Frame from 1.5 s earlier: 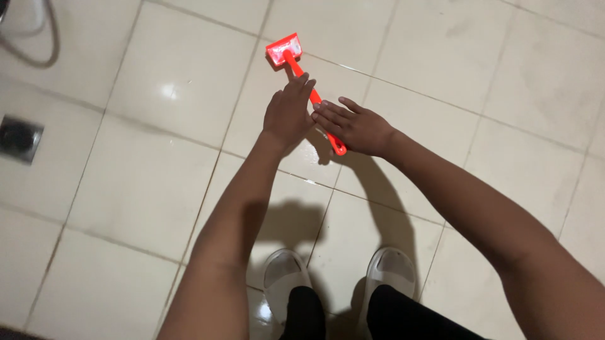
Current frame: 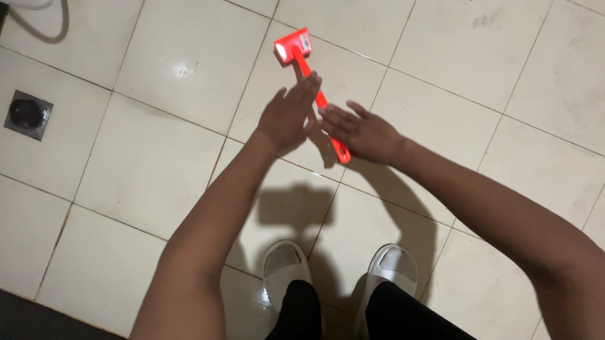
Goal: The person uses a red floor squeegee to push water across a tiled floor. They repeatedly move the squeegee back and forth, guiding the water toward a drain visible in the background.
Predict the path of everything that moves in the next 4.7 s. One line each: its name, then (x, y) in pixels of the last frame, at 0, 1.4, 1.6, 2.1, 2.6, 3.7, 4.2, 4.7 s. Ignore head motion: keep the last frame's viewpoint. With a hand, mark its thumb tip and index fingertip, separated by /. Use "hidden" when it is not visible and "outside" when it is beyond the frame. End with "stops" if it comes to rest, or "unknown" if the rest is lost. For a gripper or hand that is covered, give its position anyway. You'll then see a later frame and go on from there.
red floor squeegee: (320, 97) (331, 129) (324, 105) (325, 112) (330, 126) (333, 121) (333, 130) (332, 132)
left hand: (315, 125)/(320, 81) (321, 140)/(332, 113) (319, 131)/(323, 90) (318, 137)/(323, 98) (319, 142)/(327, 108) (332, 146)/(330, 99) (333, 147)/(339, 112) (335, 148)/(337, 113)
right hand: (344, 145)/(321, 122) (346, 177)/(329, 152) (348, 152)/(327, 128) (348, 155)/(327, 134) (351, 167)/(332, 148) (343, 171)/(330, 141) (341, 173)/(329, 147) (334, 177)/(325, 148)

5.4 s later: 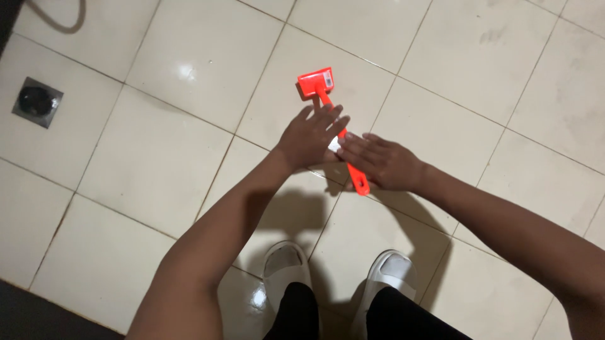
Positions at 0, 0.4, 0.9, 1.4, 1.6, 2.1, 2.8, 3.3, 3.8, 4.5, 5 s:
red floor squeegee: (341, 133) (337, 148) (330, 147) (328, 135) (325, 128) (331, 132) (327, 130) (332, 129) (331, 124) (324, 147) (323, 136)
left hand: (340, 152)/(346, 119) (337, 168)/(338, 132) (330, 167)/(330, 130) (326, 156)/(332, 118) (322, 152)/(329, 114) (323, 159)/(336, 118) (316, 142)/(327, 116) (326, 148)/(334, 109) (323, 142)/(336, 103) (314, 162)/(334, 128) (317, 146)/(333, 117)
right hand: (350, 177)/(340, 150) (353, 187)/(338, 161) (348, 185)/(329, 160) (345, 170)/(327, 149) (349, 165)/(328, 144) (347, 177)/(328, 150) (344, 182)/(327, 147) (347, 180)/(328, 151) (335, 174)/(318, 145) (317, 192)/(307, 158) (311, 186)/(307, 150)

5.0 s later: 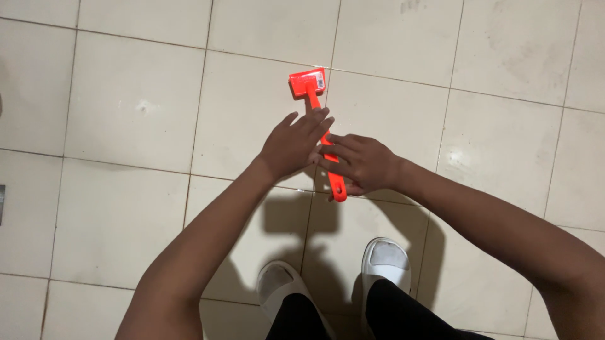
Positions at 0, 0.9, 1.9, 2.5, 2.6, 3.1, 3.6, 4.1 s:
red floor squeegee: (325, 138) (327, 115) (333, 101) (329, 104) (330, 105) (324, 89) (328, 86) (337, 119)
left hand: (319, 149)/(329, 116) (318, 133)/(328, 94) (327, 124)/(338, 82) (328, 124)/(332, 83) (324, 127)/(330, 88) (326, 111)/(323, 73) (327, 104)/(328, 67) (336, 145)/(333, 106)
right hand: (328, 191)/(316, 157) (335, 161)/(317, 136) (333, 152)/(324, 122) (342, 147)/(323, 125) (342, 151)/(324, 127) (342, 145)/(326, 110) (349, 140)/(327, 111) (363, 160)/(338, 143)

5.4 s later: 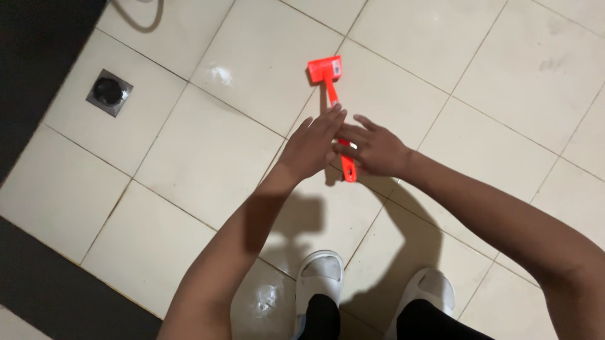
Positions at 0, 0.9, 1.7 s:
red floor squeegee: (338, 119) (337, 128) (328, 141)
left hand: (331, 154)/(342, 114) (329, 162)/(342, 118) (314, 177)/(335, 129)
right hand: (348, 174)/(333, 148) (337, 175)/(327, 148) (316, 176)/(312, 154)

